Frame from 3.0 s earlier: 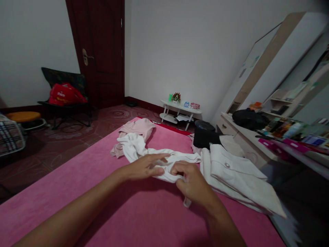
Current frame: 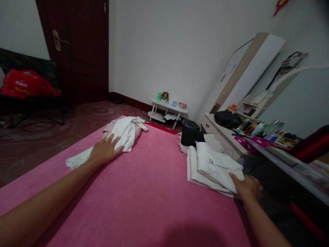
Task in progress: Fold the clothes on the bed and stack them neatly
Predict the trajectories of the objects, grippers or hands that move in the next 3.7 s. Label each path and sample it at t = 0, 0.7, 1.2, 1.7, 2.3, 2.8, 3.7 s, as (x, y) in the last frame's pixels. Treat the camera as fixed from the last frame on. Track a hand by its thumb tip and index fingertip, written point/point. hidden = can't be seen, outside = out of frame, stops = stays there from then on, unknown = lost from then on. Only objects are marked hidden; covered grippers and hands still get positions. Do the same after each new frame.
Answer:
white textured cardigan with buttons: (218, 163) (141, 168) (141, 169) (165, 160) (167, 162) (152, 185) (168, 175)
left hand: (123, 147)/(120, 137) (110, 138)/(114, 136) (116, 144)/(119, 143) (133, 152)/(137, 145) (138, 146)/(141, 142) (147, 164)/(151, 158) (148, 178)/(149, 174)
right hand: (232, 172)/(239, 174) (167, 153)/(166, 152) (149, 170)/(150, 172) (210, 153)/(217, 151) (144, 180)/(138, 180) unknown

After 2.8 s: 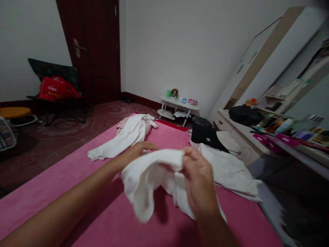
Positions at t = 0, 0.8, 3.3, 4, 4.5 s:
white textured cardigan with buttons: (162, 177) (178, 170) (135, 138) stops
off-white shirt with brown label: (230, 172) (230, 172) (230, 172) (221, 166) (234, 169)
left hand: (157, 158)/(161, 152) (158, 172)/(159, 168) (127, 127)/(127, 121) (138, 146)/(135, 131) (137, 145)/(134, 131)

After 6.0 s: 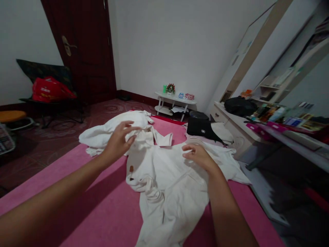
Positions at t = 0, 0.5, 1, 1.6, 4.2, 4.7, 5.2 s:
off-white shirt with brown label: (167, 182) (167, 180) (142, 153) (146, 153) hidden (122, 136) (122, 136)
plain white long-sleeved shirt: (227, 163) (227, 163) (227, 163) (227, 163) (227, 163) (213, 157) (212, 154)
left hand: (137, 134)/(140, 130) (140, 196)/(147, 197) unknown
right hand: (184, 150)/(183, 145) (191, 173)/(189, 170) (178, 162)/(176, 156) (169, 157)/(167, 157) (198, 139)/(200, 137) (221, 161)/(226, 164) (200, 139)/(199, 140)

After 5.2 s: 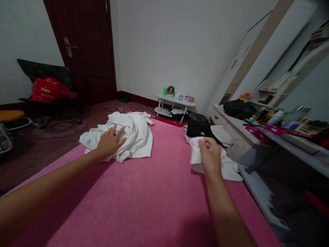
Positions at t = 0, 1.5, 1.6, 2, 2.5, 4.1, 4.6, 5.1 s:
plain white long-sleeved shirt: (212, 158) (160, 169) (161, 168) (157, 176) (158, 178) (154, 155) hidden hidden
left hand: (125, 138)/(124, 127) (126, 135)/(126, 139) (130, 139)/(128, 143) (142, 161)/(149, 156) (146, 175)/(150, 163) (142, 181)/(147, 139) unknown
right hand: (199, 142)/(198, 143) (221, 139)/(224, 146) (214, 140)/(219, 143) (170, 168)/(170, 164) (187, 209)/(184, 207) (177, 130)/(174, 127) (180, 134)/(180, 128) (170, 155)/(172, 153)

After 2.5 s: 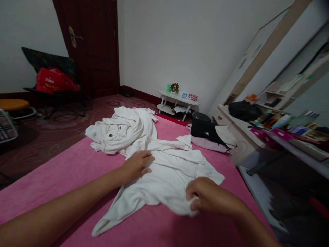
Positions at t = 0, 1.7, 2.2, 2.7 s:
plain white long-sleeved shirt: (164, 175) (173, 152) hidden hidden
left hand: (152, 171)/(156, 159) (153, 177)/(157, 136) unknown
right hand: (193, 207)/(190, 205) (194, 128)/(190, 125) (194, 133)/(193, 126) (177, 153)/(178, 151)

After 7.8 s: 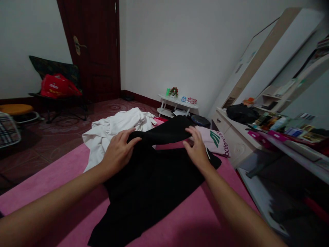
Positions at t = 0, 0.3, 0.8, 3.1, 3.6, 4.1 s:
black long-sleeved top: (154, 175) (154, 177) (162, 185) (141, 132) (132, 127) (131, 123)
left hand: (133, 147)/(141, 141) (150, 188)/(154, 183) (156, 197)/(162, 186) (123, 133)/(120, 120) (125, 122)/(124, 108) (125, 119)/(126, 114)
right hand: (185, 141)/(185, 132) (175, 177)/(164, 165) (217, 233)/(197, 218) unknown

